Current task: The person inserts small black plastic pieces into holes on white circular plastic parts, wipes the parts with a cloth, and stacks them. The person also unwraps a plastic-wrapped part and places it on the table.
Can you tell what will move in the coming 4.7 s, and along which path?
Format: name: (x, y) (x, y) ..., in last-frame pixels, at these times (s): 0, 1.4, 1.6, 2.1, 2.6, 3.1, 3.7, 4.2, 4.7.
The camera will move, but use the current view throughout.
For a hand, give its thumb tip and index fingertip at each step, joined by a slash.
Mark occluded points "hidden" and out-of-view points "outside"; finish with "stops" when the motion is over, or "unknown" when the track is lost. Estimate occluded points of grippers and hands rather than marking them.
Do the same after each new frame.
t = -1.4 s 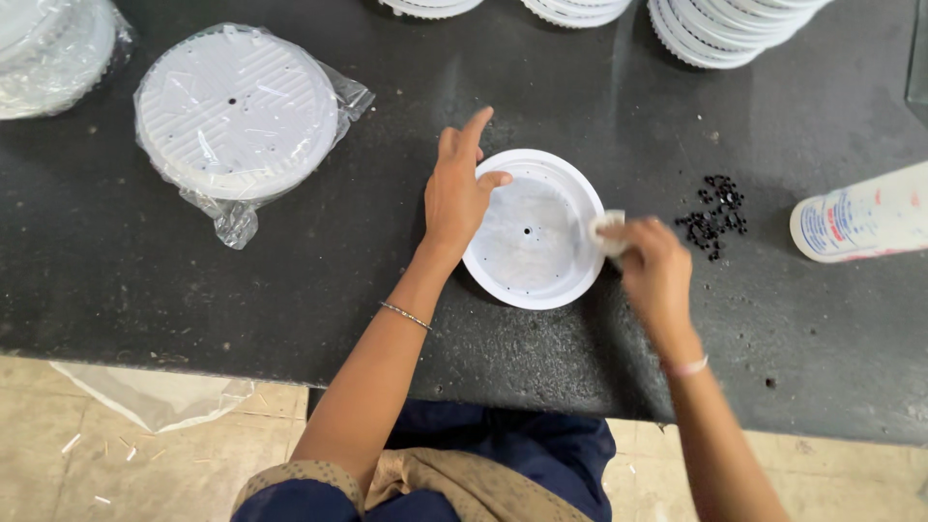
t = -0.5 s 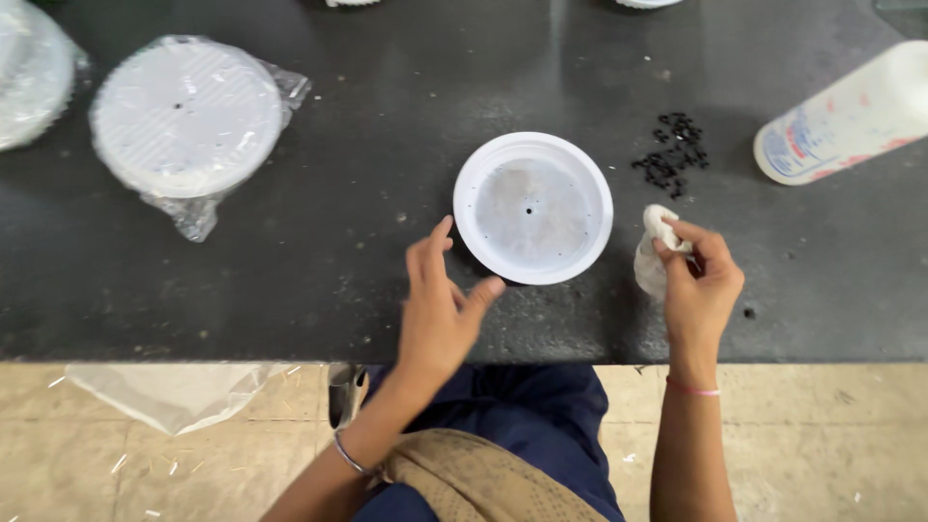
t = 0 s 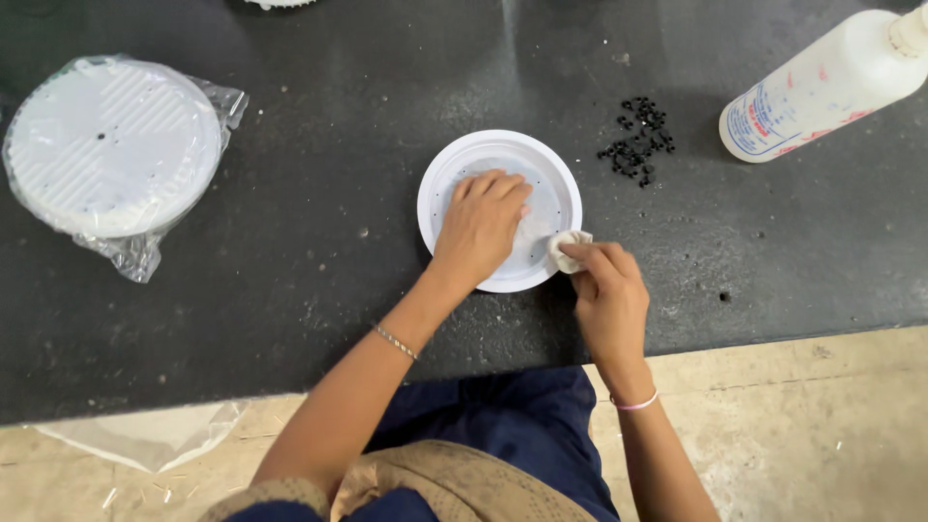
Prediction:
white round plastic part: (499, 210) (497, 205) (497, 205) (497, 205) (496, 195) (462, 160) (462, 167) (465, 168) (473, 165)
white wiping cloth: (567, 251) (608, 281) (715, 245) (718, 199) stops
small black plastic piece: hidden hidden hidden hidden hidden hidden hidden (617, 167) (563, 152)
left hand: (525, 212)/(528, 190) (493, 203)/(497, 168) (411, 197)/(413, 170) (381, 100)/(373, 72) (371, 100)/(392, 90) (371, 101)/(419, 110) (380, 108)/(411, 118) (382, 108)/(409, 119) (392, 108)/(420, 119)
right hand: (586, 270)/(570, 248) (624, 278)/(618, 258) (734, 233)/(741, 221) (700, 204)/(722, 183) (476, 264)/(466, 244) (540, 134)/(536, 126) (604, 156)/(602, 146) (623, 173)/(627, 159) (568, 161)/(569, 143)

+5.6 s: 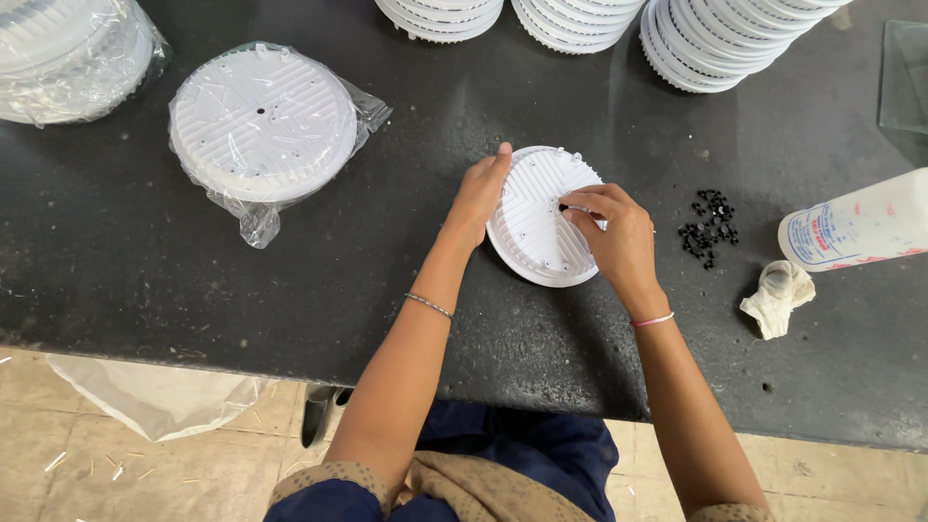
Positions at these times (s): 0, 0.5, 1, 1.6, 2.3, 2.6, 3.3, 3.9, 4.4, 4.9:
white round plastic part: (548, 215) (548, 215) (559, 210) (558, 212) (564, 217) (598, 195) (552, 125) stops
small black plastic piece: (563, 207) (563, 206) (569, 213) (569, 213) (569, 213) (585, 213) hidden hidden hidden hidden
stack of white round parts: (725, 39) (725, 39) (725, 39) (725, 39) (725, 39) (725, 39) (725, 39) outside outside outside
left hand: (505, 147)/(520, 164) (505, 147)/(518, 165) (527, 146)/(529, 157) (520, 139)/(531, 154) (525, 145)/(534, 156) (509, 128)/(540, 138) (442, 107)/(464, 114) (456, 115)/(471, 129) (458, 124)/(475, 140) (469, 122)/(482, 138)
right hand: (568, 214)/(564, 197) (566, 213)/(565, 196) (598, 194)/(628, 151) (570, 215)/(612, 151) (616, 191)/(622, 162) (666, 194)/(656, 175) (563, 179)/(579, 144) (655, 79)/(762, 74) (644, 9)/(750, 6) outside

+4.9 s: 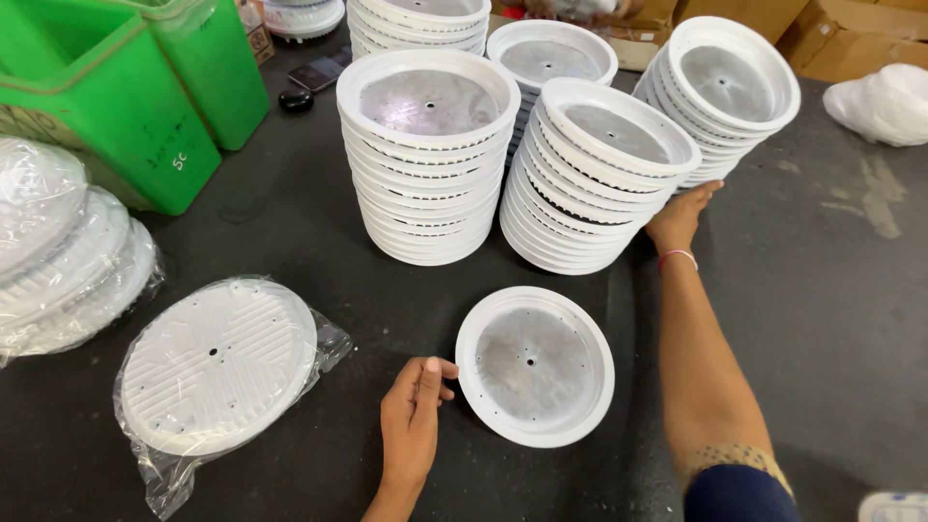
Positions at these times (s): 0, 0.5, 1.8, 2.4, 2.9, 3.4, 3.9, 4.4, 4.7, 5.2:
white round plastic part: (534, 365) (534, 365) (535, 329) (672, 290) stops
white round plastic part: (218, 362) (218, 362) (234, 340) (234, 368) outside outside outside outside outside outside
clear plastic bag: (223, 380) (223, 380) (240, 354) (235, 394) outside outside outside outside outside outside
left hand: (433, 363)/(453, 372) (434, 359)/(454, 367) (194, 351)/(141, 372) (207, 404)/(131, 380) outside outside outside outside outside outside
right hand: (633, 183)/(730, 169) (667, 268)/(681, 245) (534, 464)/(549, 437) (679, 425)/(693, 410) outside/(504, 485) outside outside outside outside outside

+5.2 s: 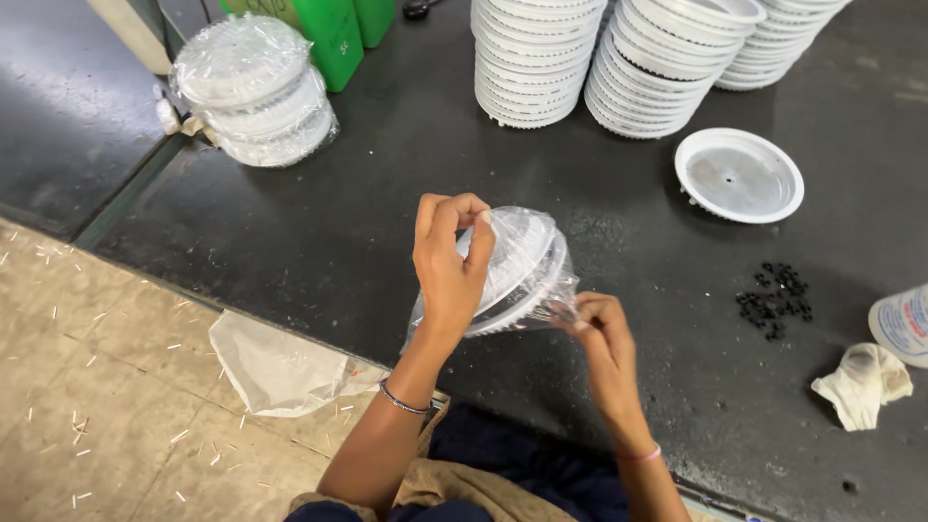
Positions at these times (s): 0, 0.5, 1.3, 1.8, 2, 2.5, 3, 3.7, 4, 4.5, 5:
white round plastic part: (496, 261) (505, 282) (519, 301) (540, 299) (542, 299) (543, 299) (528, 305) (603, 267) (615, 261) (602, 264) (639, 272)
white round plastic part: (525, 294) (535, 325) hidden hidden hidden hidden hidden hidden hidden hidden hidden
clear plastic bag: (502, 276) (507, 293) (532, 306) (555, 309) (553, 311) (577, 316) (561, 315) (449, 298) (438, 297) (202, 366) hidden
left hand: (481, 218)/(478, 210) (525, 272)/(523, 263) (520, 299)/(519, 289) (560, 315)/(558, 308) (565, 323)/(563, 315) (573, 329)/(574, 314) (487, 220)/(480, 242) (388, 208)/(389, 211) (419, 314)/(407, 297) (187, 375)/(184, 362) (357, 335)/(358, 332)
right hand: (579, 326)/(574, 324) (566, 324)/(573, 294) (644, 334)/(645, 331) (623, 381)/(610, 369) (603, 395)/(582, 360) (683, 337)/(699, 314) (608, 324)/(603, 318) (672, 306)/(671, 302) (681, 308)/(682, 294) (664, 300)/(652, 271) (705, 321)/(702, 316)

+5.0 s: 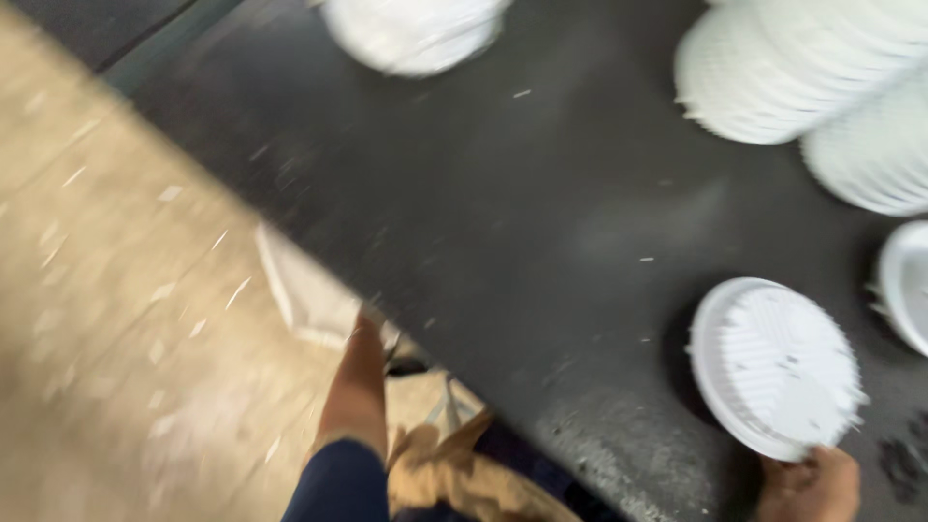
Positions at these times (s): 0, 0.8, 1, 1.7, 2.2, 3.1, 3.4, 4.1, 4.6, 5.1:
white wiping cloth: outside outside outside outside outside (759, 443) (800, 447) (817, 484) (868, 473) (878, 445)
white round plastic part: (779, 365) (759, 360) (761, 360) (755, 354) (747, 353) (723, 337) (670, 282) (692, 202) (679, 199) (679, 199)
white round plastic part: hidden (703, 411) (709, 410) (769, 371) stops
left hand: (401, 283)/(401, 279) (380, 287)/(374, 288) (356, 310)/(351, 313) (741, 265)/(736, 255) (759, 264)/(746, 258) (711, 230)/(694, 247) (650, 198)/(661, 204) (722, 271)/(745, 253) (875, 396)/(876, 421) (868, 367)/(897, 415)
right hand: (816, 437)/(810, 427) (795, 441)/(789, 443) (801, 439)/(792, 438) (801, 478)/(801, 453) outside (774, 457)/(790, 462) (819, 468)/(814, 464) (842, 509)/(848, 514) (868, 486)/(902, 499) (853, 467)/(865, 471)

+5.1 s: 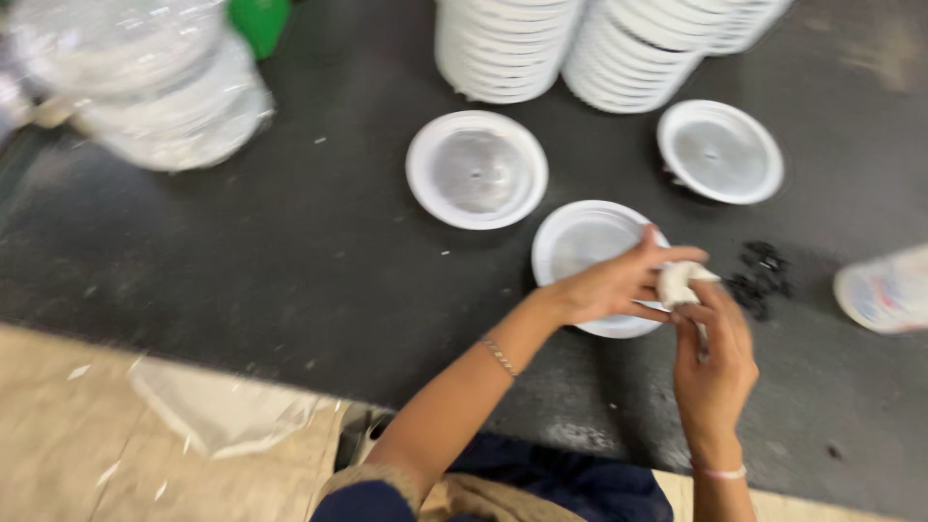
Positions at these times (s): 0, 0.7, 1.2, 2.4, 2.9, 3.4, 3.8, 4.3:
white wiping cloth: (684, 284) outside outside outside outside outside (779, 319) (693, 318)
white plastic bottle: (884, 289) outside outside outside outside outside outside outside
left hand: (648, 230)/(699, 255) (587, 179)/(636, 200) (576, 177)/(622, 201) (414, 135)/(451, 138) (423, 137)/(455, 134) (446, 136)/(482, 139) (471, 138)/(501, 141) (631, 288)/(626, 266)
right hand: (678, 310)/(684, 308) outside outside outside outside unknown

